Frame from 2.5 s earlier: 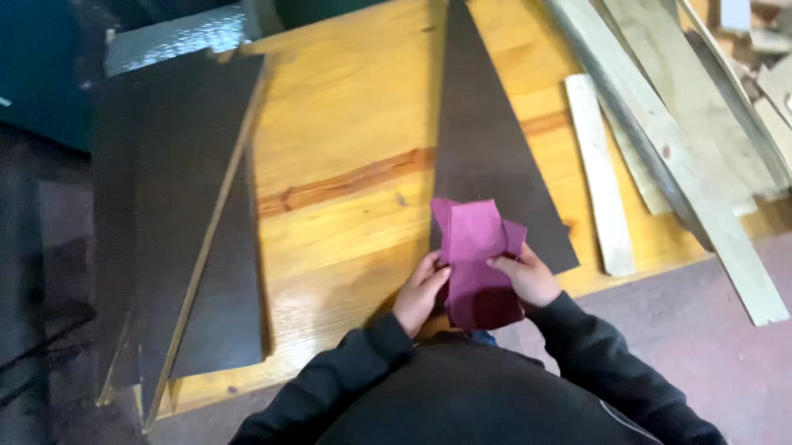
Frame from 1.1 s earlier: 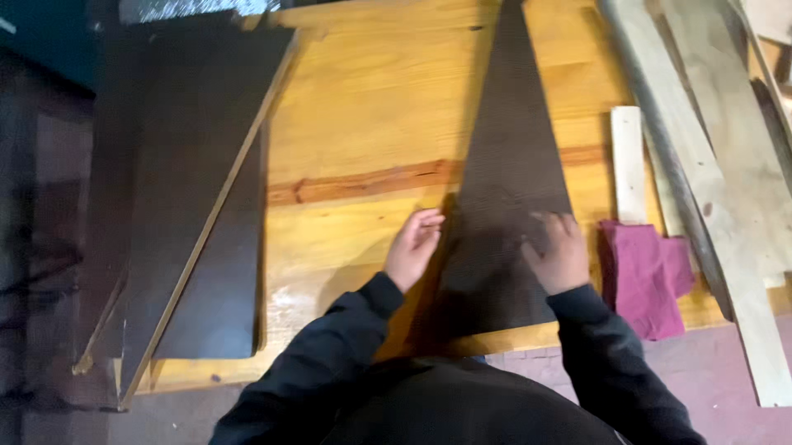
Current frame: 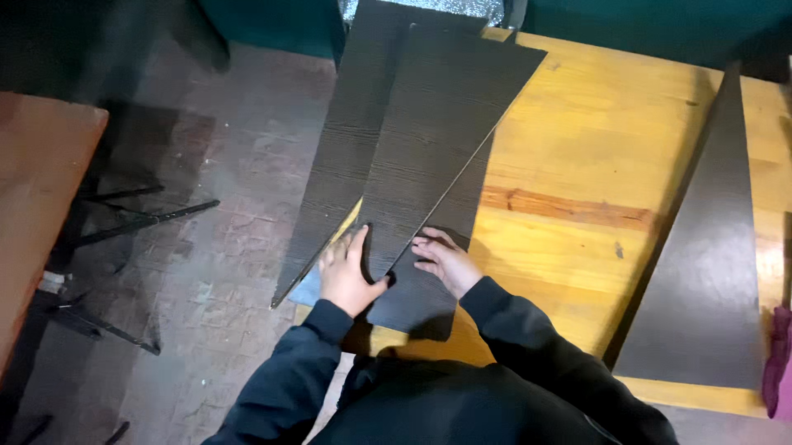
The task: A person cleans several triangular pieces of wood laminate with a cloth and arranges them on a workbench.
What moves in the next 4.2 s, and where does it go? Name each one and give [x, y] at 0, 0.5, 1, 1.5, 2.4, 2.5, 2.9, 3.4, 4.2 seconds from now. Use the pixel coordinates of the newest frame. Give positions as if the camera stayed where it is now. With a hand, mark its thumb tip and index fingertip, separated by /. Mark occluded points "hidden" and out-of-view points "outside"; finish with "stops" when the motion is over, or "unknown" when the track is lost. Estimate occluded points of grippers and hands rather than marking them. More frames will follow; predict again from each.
dark laminate triangle: [436, 142] [464, 135] [611, 127] [690, 159] [672, 156] [673, 157] [674, 157] [656, 163] [673, 161]
left hand: [389, 279]/[364, 224] [408, 288]/[388, 234] [519, 296]/[499, 235] [654, 298]/[616, 241] [645, 295]/[632, 241] [637, 294]/[628, 240] [644, 286]/[617, 234] [642, 269]/[633, 215] [649, 281]/[650, 231]
right hand: [423, 243]/[424, 231] [433, 226]/[442, 224] [541, 229]/[549, 224] [653, 231]/[667, 234] [658, 235]/[647, 237] [663, 236]/[653, 240] [749, 278]/[761, 268] [727, 312]/[741, 288] [749, 332]/[756, 307]

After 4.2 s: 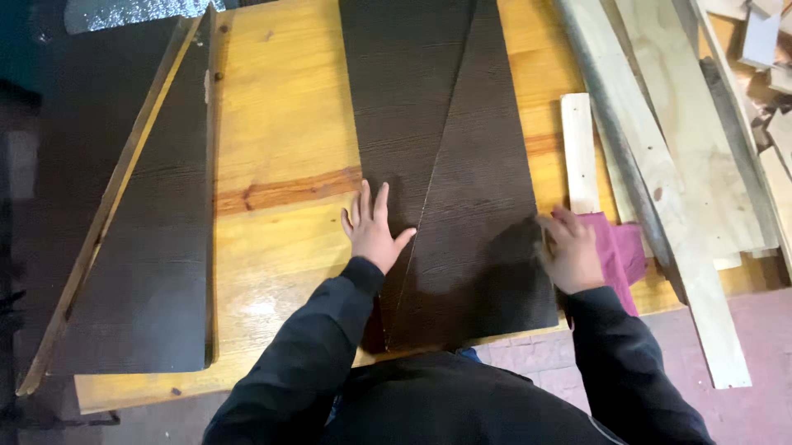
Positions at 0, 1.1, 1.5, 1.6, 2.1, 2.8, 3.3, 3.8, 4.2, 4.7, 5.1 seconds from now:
magenta cloth: [611, 253] [507, 279] [454, 278] [440, 278] [327, 295] [333, 278] [244, 186] [239, 161] [236, 117] [244, 127] [236, 118]
dark laminate triangle with chipped edge: [151, 253] [151, 253] [151, 253] [151, 253] [151, 253] [186, 257] [240, 264] [278, 258] stops
left hand: [413, 233]/[386, 186] [498, 300]/[498, 265] [415, 294]/[422, 271] [391, 296]/[399, 274] [243, 343]/[245, 325] [169, 324]/[172, 285] [193, 328]/[202, 294] [180, 221]/[178, 200] [187, 216]/[175, 182] [186, 217]/[177, 181] [180, 219]/[172, 182]
right hand: [540, 244]/[539, 218] [515, 279]/[518, 247] [458, 297]/[444, 266] [443, 291]/[433, 282] [290, 309]/[282, 313] [277, 295]/[287, 284] [160, 255]/[158, 196] [162, 181]/[168, 142] [161, 134]/[163, 90] [166, 143]/[166, 101] [157, 135]/[151, 90]

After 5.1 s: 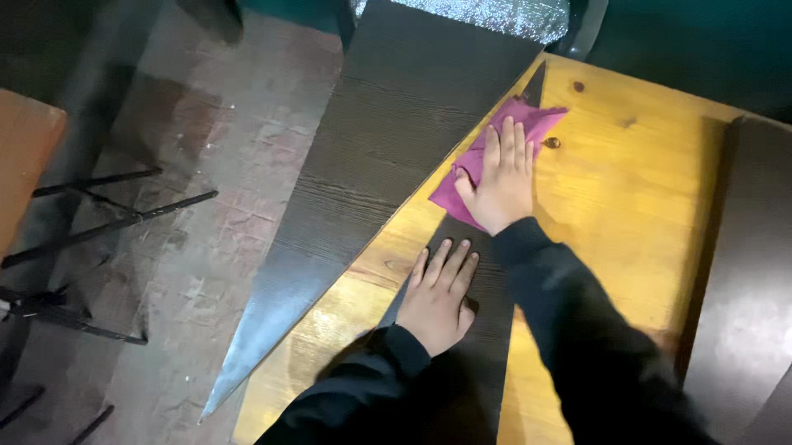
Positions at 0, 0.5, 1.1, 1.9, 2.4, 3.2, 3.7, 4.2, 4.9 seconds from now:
magenta cloth: [495, 161] [484, 190] [493, 218] [466, 305] [440, 306] [466, 323] [483, 317] [469, 317] [481, 333]
left hand: [465, 301]/[477, 254] [456, 298]/[466, 264] [450, 294]/[461, 259] [398, 343]/[406, 313] [410, 367]/[411, 331] [394, 368]/[401, 323] [414, 376]/[415, 332] [409, 364]/[409, 329] [404, 355]/[405, 321]
right hand: [461, 174]/[492, 128] [448, 226]/[464, 172] [472, 256]/[470, 197] [423, 298]/[422, 257] [406, 298]/[392, 263] [435, 307]/[430, 275] [451, 310]/[452, 275] [430, 326]/[417, 293] [449, 326]/[442, 291]

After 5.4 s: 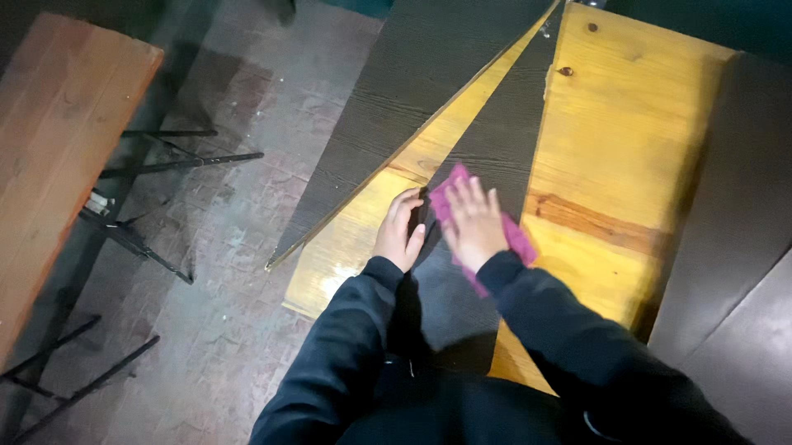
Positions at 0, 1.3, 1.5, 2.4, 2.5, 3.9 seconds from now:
magenta cloth: [479, 227] [457, 283] [450, 272] [476, 317] [457, 308] [450, 303]
left hand: [422, 225]/[423, 202] [364, 269]/[372, 255] [360, 271]/[368, 256] [354, 310]/[372, 283] [350, 317]/[371, 280] [339, 330]/[349, 271]
right hand: [446, 223]/[448, 190] [421, 288]/[417, 252] [420, 257]/[440, 229] [446, 301]/[471, 277] [426, 294]/[448, 269] [425, 307]/[404, 293]

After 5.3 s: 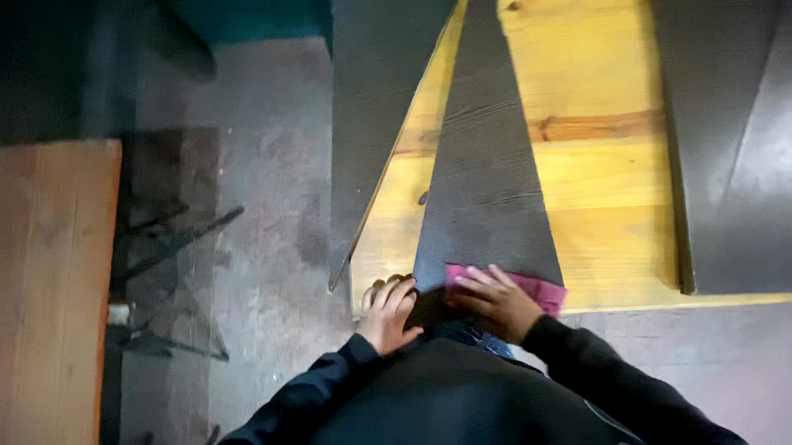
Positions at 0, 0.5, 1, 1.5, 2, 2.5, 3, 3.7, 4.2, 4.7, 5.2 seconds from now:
magenta cloth: [507, 292] [513, 290] [524, 288] [721, 289] outside outside outside stops
dark laminate triangle with chipped edge: [485, 192] [485, 192] [485, 192] [485, 192] [485, 192] [485, 192] [485, 192] [481, 208] [513, 196] [593, 194] [606, 195]
left hand: [422, 329]/[415, 296] [439, 297]/[445, 272] [509, 292]/[513, 275] [721, 297]/[717, 282] [751, 249]/[739, 229] [700, 249]/[697, 243] [528, 254]/[531, 249] [409, 259]/[405, 246] [445, 229]/[440, 233] [527, 214]/[513, 217] [534, 213]/[516, 208]
right hand: [477, 319]/[456, 300] [537, 265]/[530, 246] [545, 301]/[544, 266] [723, 294]/[727, 279] outside outside [728, 203]/[737, 181] [533, 249]/[537, 238] [566, 247]/[558, 246] [642, 241]/[640, 238] [660, 267]/[670, 244]

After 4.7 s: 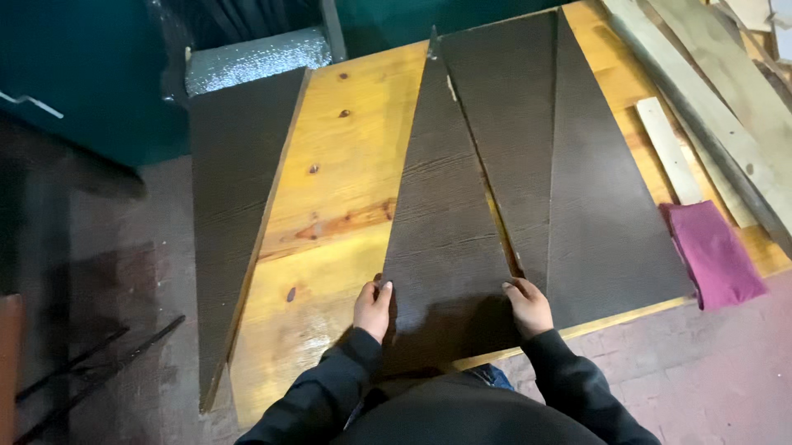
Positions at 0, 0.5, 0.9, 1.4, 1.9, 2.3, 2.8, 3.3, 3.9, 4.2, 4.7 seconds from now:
magenta cloth: [714, 253] [714, 253] [714, 253] [714, 253] [689, 255] [737, 252] [473, 292] [334, 331] [325, 304] [336, 276] [274, 220]
dark laminate triangle: [235, 179] [235, 179] [235, 179] [235, 179] [235, 179] [235, 179] [235, 179] [235, 179] [243, 192] [275, 222] [288, 236]
left hand: [390, 284]/[385, 288] [398, 282]/[389, 278] [396, 285]/[388, 275] [500, 283]/[515, 267] [635, 310]/[640, 319] [596, 297]/[602, 296] [444, 287]/[449, 272] [250, 297]/[278, 296] [252, 289]/[218, 261] [272, 355]/[243, 317] [249, 275]/[245, 250]
right hand: [503, 284]/[505, 281] [518, 308]/[520, 285] [524, 333]/[524, 303] [612, 306]/[608, 293] [713, 281]/[733, 276] [754, 282]/[764, 280] [501, 311]/[492, 286] [350, 339]/[348, 315] [339, 314]/[340, 290] [354, 282]/[355, 262] [297, 247]/[289, 213]

